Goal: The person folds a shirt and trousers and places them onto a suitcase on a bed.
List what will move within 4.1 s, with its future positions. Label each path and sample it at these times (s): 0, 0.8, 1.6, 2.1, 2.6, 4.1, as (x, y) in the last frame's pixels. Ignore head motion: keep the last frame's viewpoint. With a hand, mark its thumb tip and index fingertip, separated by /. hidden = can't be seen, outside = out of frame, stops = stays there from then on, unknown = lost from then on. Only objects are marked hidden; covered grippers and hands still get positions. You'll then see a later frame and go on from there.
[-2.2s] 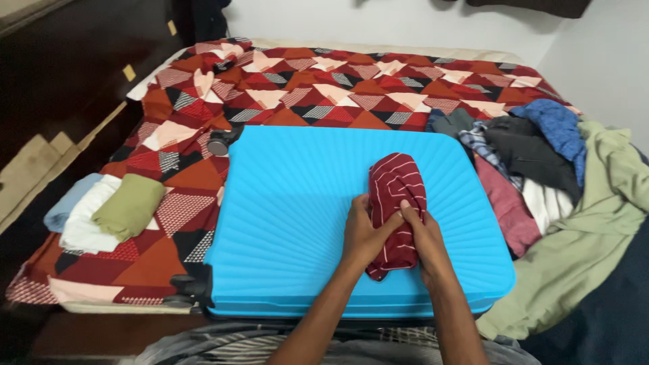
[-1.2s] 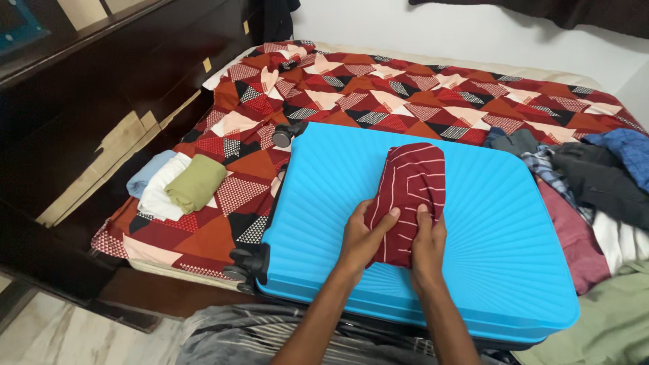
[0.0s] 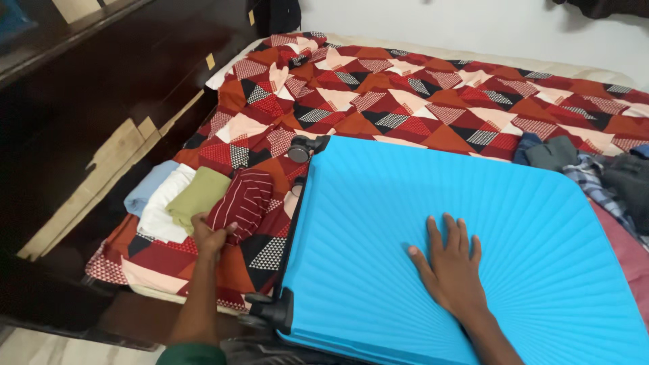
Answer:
maroon striped rolled garment: (241, 205) (249, 218) stops
pale green T-shirt: outside outside outside outside outside (561, 356)
left hand: (237, 222)/(209, 212) (384, 196)/(372, 172) unknown
right hand: (412, 250)/(434, 219) (408, 248)/(432, 219) outside outside (463, 277)/(446, 251) (597, 302)/(607, 299)

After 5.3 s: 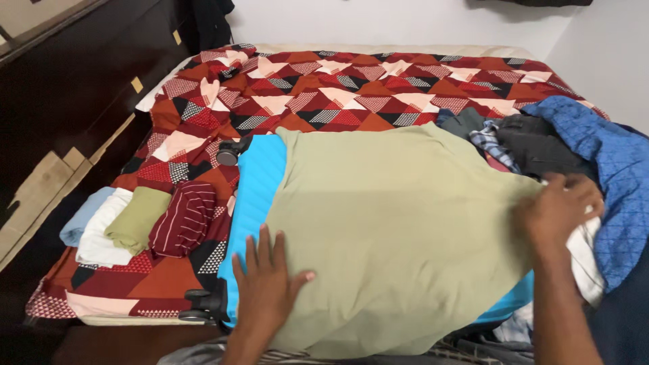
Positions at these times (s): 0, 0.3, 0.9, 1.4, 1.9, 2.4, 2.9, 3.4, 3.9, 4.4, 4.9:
pale green T-shirt: (390, 233) (386, 237) (371, 240) (385, 252) (376, 240) (374, 225) (371, 234) (373, 231) (373, 232) (361, 242) (363, 229)
left hand: (311, 272)/(277, 229) (289, 269)/(262, 245) (230, 214)/(206, 199) (282, 175)/(277, 150) (309, 218)/(279, 186) (306, 171)/(297, 143) (298, 199)/(285, 173) (307, 182)/(287, 154) (308, 168)/(297, 139) (276, 219)/(241, 194) (267, 208)/(239, 178)
right hand: (529, 199)/(543, 186) (469, 189)/(497, 164) (520, 195)/(540, 187) (543, 257)/(568, 239) (408, 180)/(411, 156) (445, 155)/(454, 142) (434, 189)/(441, 166) (430, 182)/(440, 158) (434, 177)/(447, 155) (440, 213)/(450, 184) (477, 199)/(485, 188)

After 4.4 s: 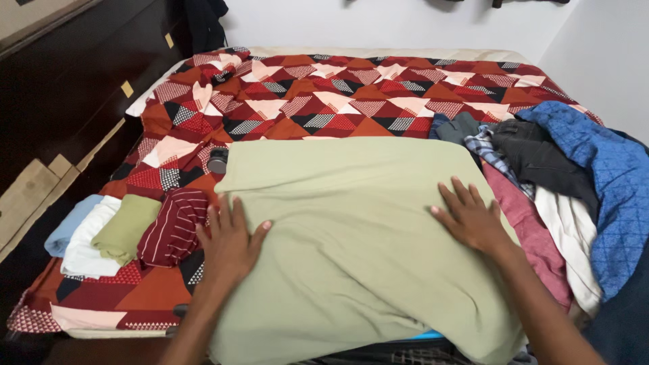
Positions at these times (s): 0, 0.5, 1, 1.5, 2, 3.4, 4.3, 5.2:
pale green T-shirt: (355, 243) (356, 230) (357, 230) (362, 222) (362, 235) (358, 243) (358, 240) (362, 228)
left hand: (269, 221)/(233, 197) (260, 210)/(231, 180) (297, 342)/(302, 303) (243, 320)/(246, 295) (239, 302)/(238, 280) (281, 223)/(262, 194) (301, 217)/(284, 189) (298, 216)/(281, 187)
right hand: (433, 214)/(443, 185) (470, 200)/(477, 188) (491, 332)/(488, 305) (565, 267)/(561, 258) (524, 277)/(516, 264) (436, 225)/(451, 195) (458, 184)/(466, 186) (472, 117)/(476, 123)

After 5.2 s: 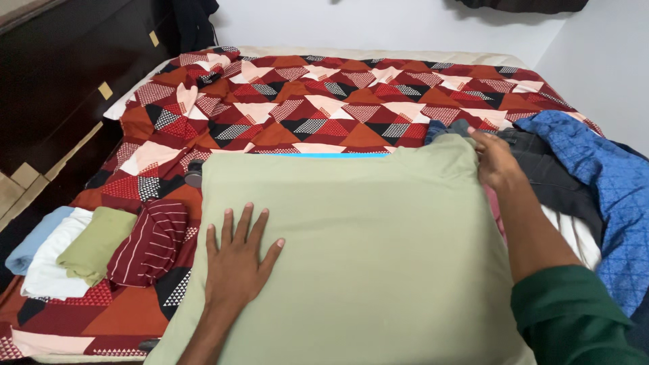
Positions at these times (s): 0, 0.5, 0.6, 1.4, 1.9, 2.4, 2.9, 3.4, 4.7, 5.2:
pale green T-shirt: (350, 253) (349, 261) (350, 262) (349, 269) (344, 262) (339, 255) (340, 264) (355, 266) (352, 274) (352, 257)
left hand: (279, 244)/(262, 210) (280, 246)/(262, 213) (279, 246)/(262, 213) (280, 245)/(263, 212) (283, 237)/(263, 205) (288, 207)/(268, 177) (233, 249)/(207, 228) outside/(200, 353) (140, 309)/(164, 289) (221, 298)/(213, 264)
right hand: (467, 132)/(470, 139) (476, 178)/(473, 170) (480, 194)/(479, 185) (490, 184)/(496, 175) (443, 164)/(452, 163) (435, 157)/(444, 147) (471, 240)/(489, 222) (502, 346)/(517, 350) (624, 342)/(611, 324) (524, 329)/(531, 310)

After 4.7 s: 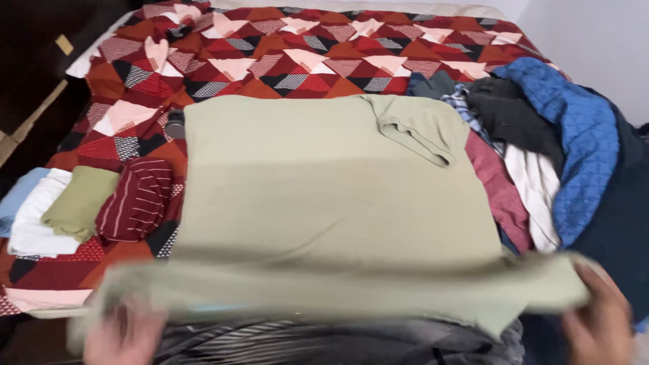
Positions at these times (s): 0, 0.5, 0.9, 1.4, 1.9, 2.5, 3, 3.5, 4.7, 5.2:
pale green T-shirt: (335, 213) (333, 194) (328, 196) (327, 199) (327, 191) (323, 187) (322, 191) (331, 189) (339, 198) (342, 196)
left hand: (131, 251)/(153, 234) (210, 237)/(200, 206) (189, 217)/(183, 207) (181, 232)/(177, 223) (185, 199)/(175, 198) (183, 188)/(170, 172) (214, 90)/(197, 75) (231, 108)/(220, 91) (249, 187)/(236, 161) (246, 156)/(225, 130)
right hand: (570, 260)/(561, 247) (487, 251)/(493, 234) (509, 232)/(506, 226) (500, 169)/(507, 167) (453, 178)/(479, 159) (467, 187)/(484, 179) (411, 105)/(414, 104) (445, 91)/(439, 63) (416, 182)/(420, 153) (414, 190)/(425, 158)

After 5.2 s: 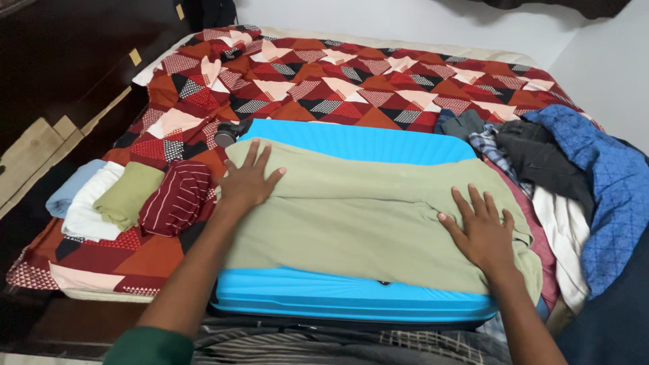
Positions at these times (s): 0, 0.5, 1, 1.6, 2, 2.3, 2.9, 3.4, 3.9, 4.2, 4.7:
pale green T-shirt: (370, 218) (368, 218) (358, 215) (367, 217) (366, 217) (361, 217) (382, 218) (394, 221) stops
left hand: (284, 170)/(267, 145) (233, 183)/(226, 200) (202, 182)/(200, 182) (217, 255)/(218, 231) (205, 249)/(212, 228) (199, 236)/(207, 234) (267, 191)/(265, 154) (307, 237)/(309, 185) (266, 202)/(265, 174) (260, 187)/(262, 174) (246, 181)/(253, 172)
right hand: (442, 219)/(456, 190) (443, 218)/(455, 190) (433, 210)/(440, 183) (426, 209)/(434, 181) (428, 209)/(435, 182) (429, 210)/(436, 182) (438, 199)/(445, 183) (337, 193)/(316, 181) (332, 184)/(311, 169) (323, 184)/(304, 168) (313, 183)/(292, 165)

